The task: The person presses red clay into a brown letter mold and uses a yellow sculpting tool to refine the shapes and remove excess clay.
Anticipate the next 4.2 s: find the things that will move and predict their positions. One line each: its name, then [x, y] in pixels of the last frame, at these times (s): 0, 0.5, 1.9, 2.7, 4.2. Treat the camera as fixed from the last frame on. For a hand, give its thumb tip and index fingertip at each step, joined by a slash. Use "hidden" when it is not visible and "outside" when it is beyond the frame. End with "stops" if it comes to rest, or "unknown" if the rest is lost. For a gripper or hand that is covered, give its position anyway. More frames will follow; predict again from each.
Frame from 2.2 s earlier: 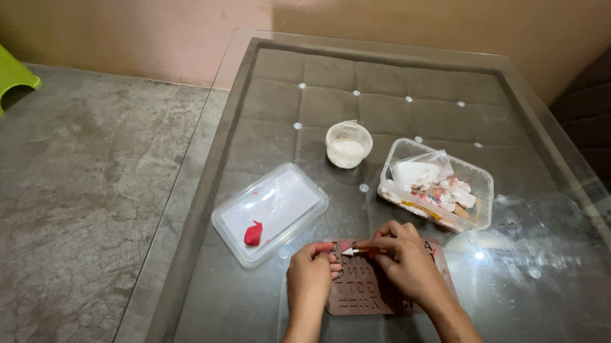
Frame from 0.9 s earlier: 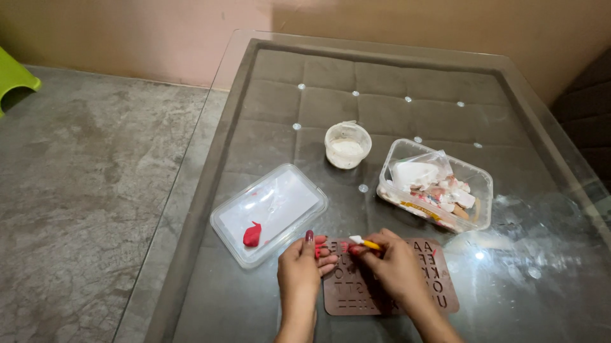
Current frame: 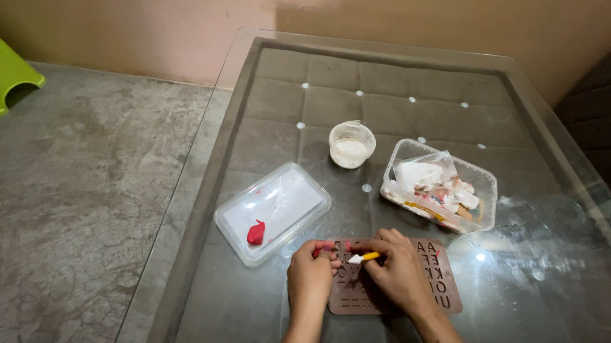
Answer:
yellow sculpting tool with white tip: [375, 255] [377, 236] [375, 234] [373, 232] [382, 235]
right hand: [370, 262]/[357, 247] [371, 242]/[368, 234] [381, 246]/[366, 233] [380, 250]/[361, 237] [355, 248]/[373, 231]

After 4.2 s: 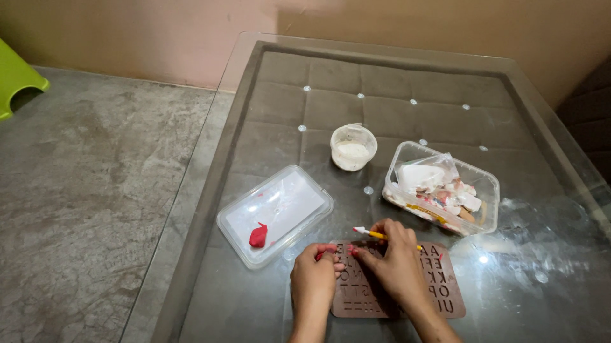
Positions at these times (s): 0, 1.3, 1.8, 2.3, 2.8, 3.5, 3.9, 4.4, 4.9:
yellow sculpting tool with white tip: [384, 237] [376, 246] [373, 249] [395, 237] [412, 235] [407, 216] stops
small round tub of white powder: [353, 148] [353, 148] [353, 148] [353, 148] [353, 148] [353, 148] [353, 148] [350, 145] [354, 172]
small piece of red clay: [320, 255] [343, 257] [348, 251] [341, 235] [335, 247] [354, 234] [348, 230] [319, 218] [317, 220]
left hand: [328, 252]/[334, 250] [334, 252]/[343, 245] [329, 240]/[343, 243] [330, 236]/[345, 237] [326, 235]/[341, 231] [360, 235]/[360, 232] [349, 230]/[353, 224] [325, 218]/[327, 212] [326, 218]/[326, 215]
right hand: [357, 250]/[375, 233] [351, 257]/[368, 245] [364, 256]/[353, 245] [382, 242]/[375, 232] [395, 245]/[397, 222] [431, 178]/[431, 161] [419, 172]/[430, 151] [337, 176]/[333, 160] [360, 173]/[354, 171]

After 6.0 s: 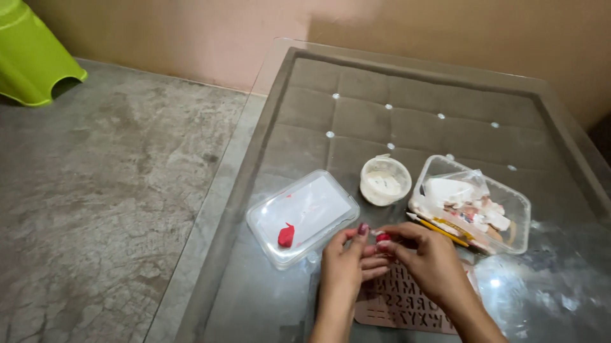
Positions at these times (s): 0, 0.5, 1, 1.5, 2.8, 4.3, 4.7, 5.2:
small piece of red clay: [351, 232] [352, 241] [353, 246] [351, 249] hidden [368, 259] stops
left hand: [362, 229]/[367, 234] [361, 240]/[364, 241] [360, 253]/[360, 247] [356, 251]/[360, 249] [369, 255]/[375, 267] [341, 243]/[346, 253] [350, 254]/[348, 252] [352, 259]/[351, 245]
right hand: [384, 243]/[384, 233] [406, 257]/[397, 250] [400, 262]/[391, 253] [389, 264]/[384, 252] [382, 265]/[380, 253] [373, 262]/[379, 252] [372, 268]/[367, 252] [409, 252]/[406, 223]

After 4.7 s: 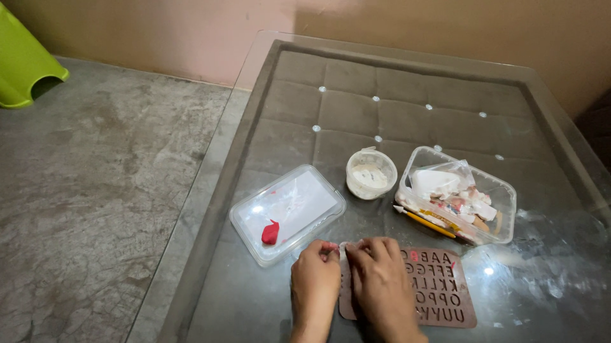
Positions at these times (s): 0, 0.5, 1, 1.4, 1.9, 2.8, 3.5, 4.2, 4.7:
yellow sculpting tool with white tip: [425, 222] [425, 222] [425, 222] [423, 212] [412, 219] [371, 250] stops
left hand: [334, 249]/[332, 247] [335, 254]/[335, 240] [349, 267]/[331, 236] [344, 267]/[334, 235] [343, 263]/[328, 239] [345, 268]/[333, 236] [340, 268]/[339, 236] stops
right hand: [354, 263]/[350, 246] [392, 245]/[388, 216] [400, 239]/[404, 223] [403, 231]/[414, 208] [412, 223]/[412, 213] [361, 255]/[365, 247] [360, 248]/[366, 245] [360, 247]/[369, 244] [359, 254]/[366, 247]

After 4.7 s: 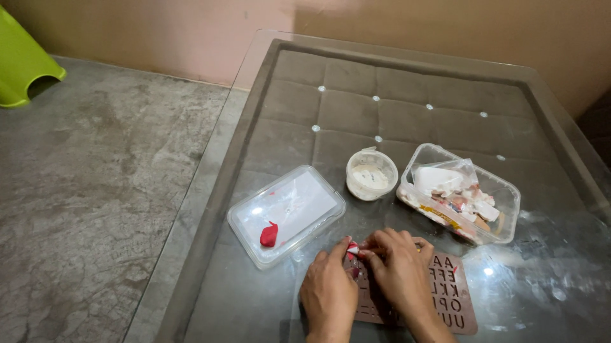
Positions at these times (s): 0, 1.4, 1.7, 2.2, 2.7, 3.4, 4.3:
left hand: [342, 270]/[345, 235] [344, 271]/[345, 235] [344, 270]/[343, 235] [346, 272]/[337, 232] [345, 272]/[342, 236] [347, 272]/[336, 233] [345, 270]/[331, 246]
right hand: [361, 254]/[368, 247] [364, 258]/[368, 246] [372, 251]/[376, 242] [361, 253]/[367, 244] [367, 247]/[371, 241] [362, 253]/[361, 239] [372, 258]/[364, 235]

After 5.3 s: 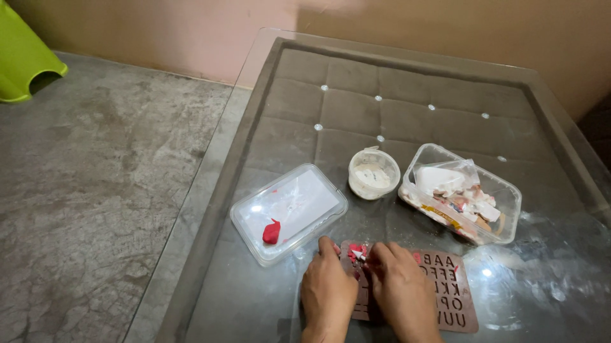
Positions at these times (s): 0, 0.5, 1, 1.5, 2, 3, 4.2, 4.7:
yellow sculpting tool with white tip: [368, 261] [381, 260] [374, 259] [368, 269] [385, 257] [399, 251] [399, 263] [386, 243]
left hand: [343, 269]/[333, 251] [348, 273]/[332, 253] [355, 269]/[335, 253] [350, 269]/[333, 254] [346, 271]/[332, 252] [354, 265]/[337, 239] [354, 272]/[331, 249] [356, 271]/[331, 244]
right hand: [369, 267]/[374, 256] [372, 259]/[378, 250] [371, 264]/[366, 247] [366, 275]/[359, 253] [371, 269]/[377, 249] [378, 247]/[377, 244] [378, 250]/[374, 250] [358, 245]/[372, 245]

